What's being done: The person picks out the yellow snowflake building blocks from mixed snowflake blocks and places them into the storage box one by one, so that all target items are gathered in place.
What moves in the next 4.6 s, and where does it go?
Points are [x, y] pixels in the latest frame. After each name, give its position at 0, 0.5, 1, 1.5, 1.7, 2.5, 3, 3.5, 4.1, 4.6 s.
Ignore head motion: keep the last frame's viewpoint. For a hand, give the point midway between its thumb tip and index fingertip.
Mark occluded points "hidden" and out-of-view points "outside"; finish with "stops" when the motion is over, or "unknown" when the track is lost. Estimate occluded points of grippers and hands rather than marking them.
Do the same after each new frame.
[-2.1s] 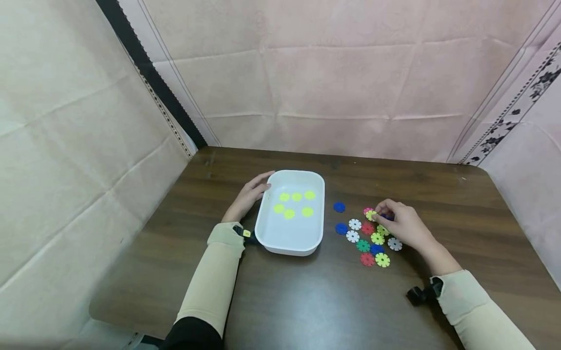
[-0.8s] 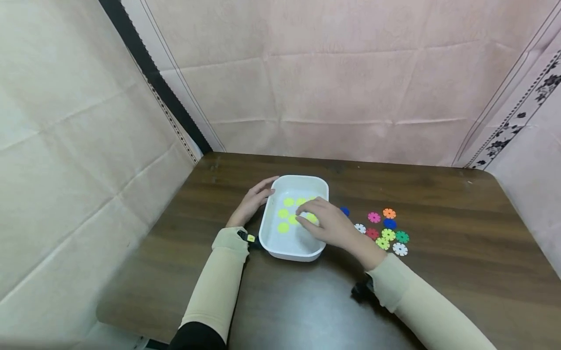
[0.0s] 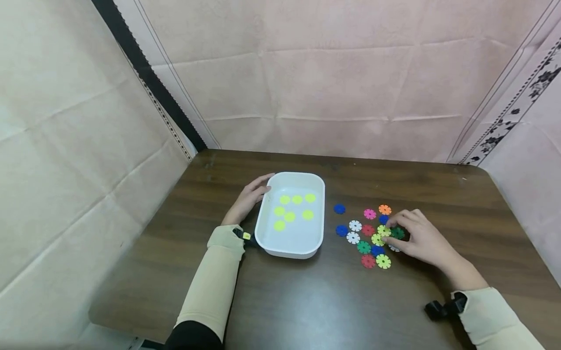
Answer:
yellow snowflake block: [383, 230] [383, 232] [384, 234] [385, 234] [385, 235] [374, 236] [320, 219] [304, 223] stops
right hand: [383, 236] [379, 236] [379, 240] [378, 240] [377, 240] [375, 235] [320, 219] [299, 222] [298, 219] [299, 211]

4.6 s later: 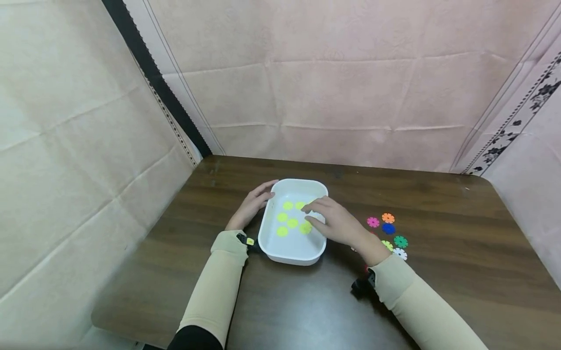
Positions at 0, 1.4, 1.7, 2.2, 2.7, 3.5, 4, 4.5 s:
yellow snowflake block: [387, 245] [385, 246] [385, 245] [384, 245] [330, 229] [287, 240] stops
right hand: [303, 216] [384, 248] [383, 247] [383, 247] [326, 229] [282, 237] [281, 235] [293, 228]

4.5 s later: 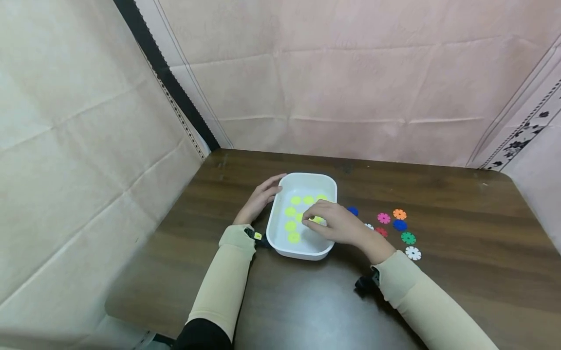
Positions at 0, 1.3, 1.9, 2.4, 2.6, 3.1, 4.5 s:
yellow snowflake block: [406, 269] [406, 269] [406, 269] [406, 269] [405, 266] [406, 265] [313, 239]
right hand: [301, 224] [355, 225] [402, 252] [411, 269] [408, 270] [407, 266] [310, 235]

